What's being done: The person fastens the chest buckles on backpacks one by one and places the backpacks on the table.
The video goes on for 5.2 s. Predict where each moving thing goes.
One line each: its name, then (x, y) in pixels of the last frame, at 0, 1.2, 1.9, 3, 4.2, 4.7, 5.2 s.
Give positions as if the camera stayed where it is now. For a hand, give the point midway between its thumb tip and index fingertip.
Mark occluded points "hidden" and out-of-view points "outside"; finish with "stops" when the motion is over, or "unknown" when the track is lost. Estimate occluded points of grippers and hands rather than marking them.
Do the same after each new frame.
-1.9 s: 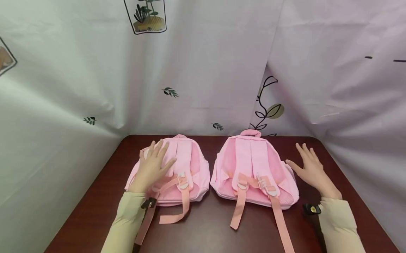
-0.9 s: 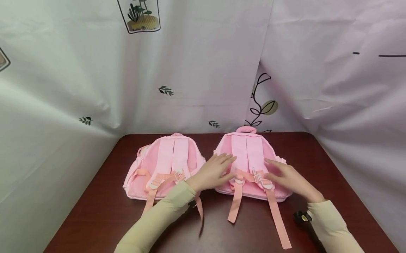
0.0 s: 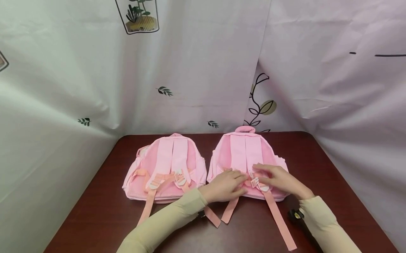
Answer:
left hand: (246, 187) (232, 172) (226, 168) (235, 170) (244, 163) stops
right hand: (255, 175) (248, 177) (248, 172) (250, 171) (251, 165) stops

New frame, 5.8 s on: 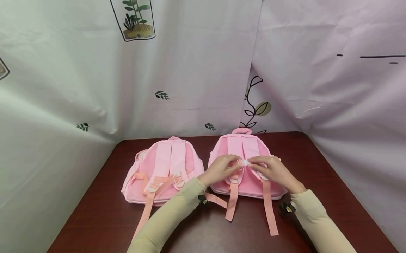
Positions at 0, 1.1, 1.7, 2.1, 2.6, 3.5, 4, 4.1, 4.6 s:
left hand: (241, 165) (242, 166) (243, 168) (244, 171) (242, 173) (211, 169) (179, 163) (172, 162) (156, 162)
right hand: (248, 166) (247, 167) (247, 168) (250, 171) (251, 173) (239, 167) (222, 162) (218, 161) (199, 164)

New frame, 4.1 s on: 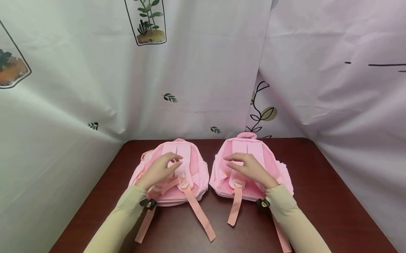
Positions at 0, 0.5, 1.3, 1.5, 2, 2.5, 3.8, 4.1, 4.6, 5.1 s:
left hand: (178, 162) (162, 162) (170, 179) (169, 181) (168, 180) (170, 175) (161, 157) (160, 157) (160, 158) (163, 159)
right hand: (223, 163) (204, 165) (190, 175) (187, 179) (186, 181) (185, 179) (179, 178) (179, 175) (175, 175) (172, 169)

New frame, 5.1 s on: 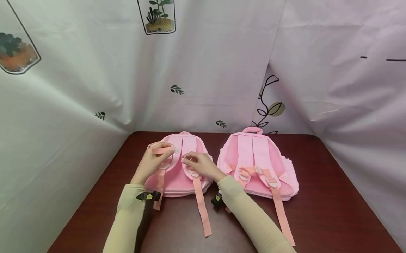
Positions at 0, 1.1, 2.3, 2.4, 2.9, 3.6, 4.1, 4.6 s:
left hand: (169, 151) (177, 154) (180, 160) (180, 161) (181, 163) (182, 164) (182, 165) (180, 172)
right hand: (178, 161) (180, 160) (185, 163) (186, 164) (186, 165) (187, 165) (186, 165) (185, 169)

